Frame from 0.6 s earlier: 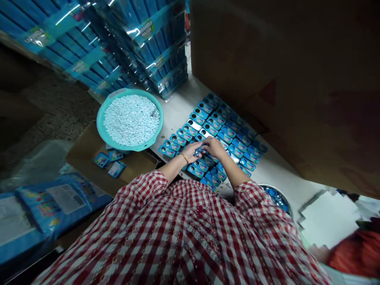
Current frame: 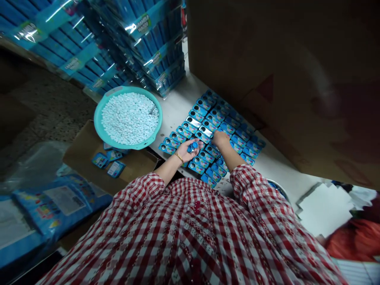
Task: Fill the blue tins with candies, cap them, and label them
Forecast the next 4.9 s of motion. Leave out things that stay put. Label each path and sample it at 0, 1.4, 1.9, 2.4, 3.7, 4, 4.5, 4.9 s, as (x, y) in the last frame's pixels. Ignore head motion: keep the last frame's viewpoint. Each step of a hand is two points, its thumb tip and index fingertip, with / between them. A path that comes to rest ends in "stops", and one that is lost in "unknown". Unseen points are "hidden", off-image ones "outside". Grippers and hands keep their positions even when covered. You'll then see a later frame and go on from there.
handful of blue caps: (193, 147) (178, 156) (178, 164) (180, 159) (179, 157) (176, 159) (170, 159) (170, 161)
left hand: (195, 141)/(198, 140) (181, 146)/(186, 152) (187, 152)/(189, 158) (183, 156)/(186, 153) (182, 142)/(188, 148) (178, 142)/(184, 149) (171, 142)/(178, 148) (167, 145)/(176, 148)
right hand: (212, 142)/(215, 135) (208, 147)/(212, 140) (185, 159)/(183, 156) (203, 153)/(208, 147) (188, 155)/(190, 152) (191, 159)/(189, 158) (194, 164)/(197, 158) (171, 160)/(170, 160)

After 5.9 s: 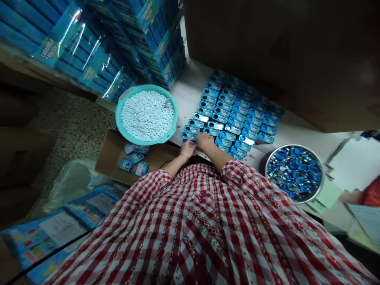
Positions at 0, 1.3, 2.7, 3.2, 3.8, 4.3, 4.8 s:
handful of blue caps: hidden (311, 177) (183, 144) (187, 142) (195, 141) (198, 140) (189, 139)
left hand: (198, 144)/(196, 144) (242, 142)/(239, 145) (182, 137)/(185, 135) (188, 137)/(191, 133) (200, 133)/(200, 133) (203, 133)/(201, 133) (190, 134)/(193, 130)
right hand: (197, 143)/(199, 137) (305, 172)/(307, 166) (204, 136)/(202, 133) (195, 133)/(193, 132) (201, 134)/(199, 135) (203, 135)/(198, 134) (209, 131)/(210, 125)

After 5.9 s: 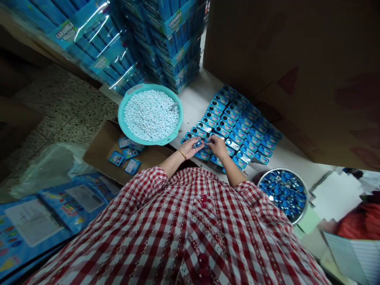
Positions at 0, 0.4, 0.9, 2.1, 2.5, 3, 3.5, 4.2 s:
handful of blue caps: (197, 144) (194, 141) (196, 142) (201, 137) (206, 137) (204, 132) (209, 133) (207, 133)
left hand: (200, 140)/(200, 138) (197, 136)/(197, 135) (199, 132)/(198, 136) (204, 130)/(203, 130) (209, 131)/(208, 132) (205, 126)/(208, 126) (210, 128)/(210, 128) (211, 127)/(210, 125)
right hand: (208, 142)/(207, 140) (213, 136)/(216, 130) (211, 134)/(213, 128) (217, 128)/(218, 122) (219, 128)/(217, 128) (221, 124)/(223, 117) (215, 126)/(212, 126) (221, 118)/(222, 114)

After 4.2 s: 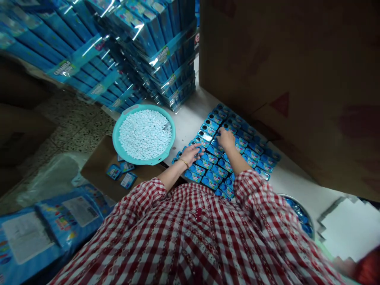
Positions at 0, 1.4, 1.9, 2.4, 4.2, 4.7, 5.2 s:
handful of blue caps: (198, 154) (203, 144) (202, 146) (200, 143) hidden hidden hidden
left hand: (202, 148)/(201, 144) (205, 147)/(207, 138) (206, 145)/(208, 136) (196, 130)/(205, 132) (207, 148)/(212, 155) (208, 151)/(213, 158) unknown
right hand: (214, 137)/(216, 133) (204, 146)/(203, 144) (222, 129)/(219, 128) (225, 125)/(228, 120) unknown

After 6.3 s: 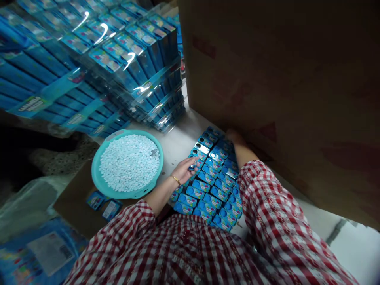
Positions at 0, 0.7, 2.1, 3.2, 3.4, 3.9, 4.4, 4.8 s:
handful of blue caps: (192, 166) (193, 164) (185, 158) (169, 180) (171, 183) (176, 177) (173, 175) (179, 170)
left hand: (197, 159)/(198, 158) (198, 160)/(198, 161) (188, 152)/(187, 151) (174, 178)/(174, 173) (175, 178)/(177, 173) (180, 170)/(180, 166) (168, 161)/(175, 161) (162, 160)/(175, 160)
right hand: (224, 137)/(225, 135) (196, 161)/(191, 161) (205, 139)/(203, 139) (205, 132)/(206, 127) (206, 133)/(207, 129) (199, 150)/(197, 148) (203, 140)/(205, 134) (177, 172)/(175, 173)

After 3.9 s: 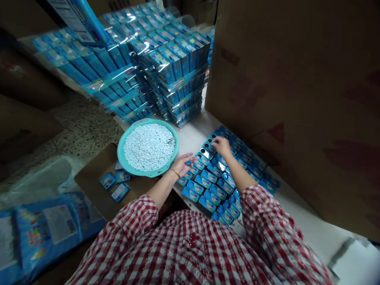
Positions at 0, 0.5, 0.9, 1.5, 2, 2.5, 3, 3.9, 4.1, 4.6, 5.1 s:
handful of blue caps: hidden hidden hidden hidden hidden hidden (260, 240) (184, 180) (178, 180) (173, 178) (182, 176)
left hand: (194, 157)/(193, 154) (185, 147)/(190, 149) (179, 147)/(189, 149) (176, 173)/(178, 171) (192, 180)/(195, 178) (215, 202)/(216, 202) (237, 209)/(242, 221) (185, 170)/(189, 173) (179, 170)/(182, 172) (172, 164)/(176, 171) (180, 160)/(184, 168)
right hand: (211, 144)/(209, 143) (214, 137)/(216, 133) (189, 160)/(187, 161) (206, 146)/(209, 141) (268, 232)/(282, 235) (268, 260)/(275, 258) (259, 239)/(259, 230) (208, 171)/(206, 169) (206, 164)/(205, 162) (203, 152)/(208, 145) (182, 170)/(180, 169)

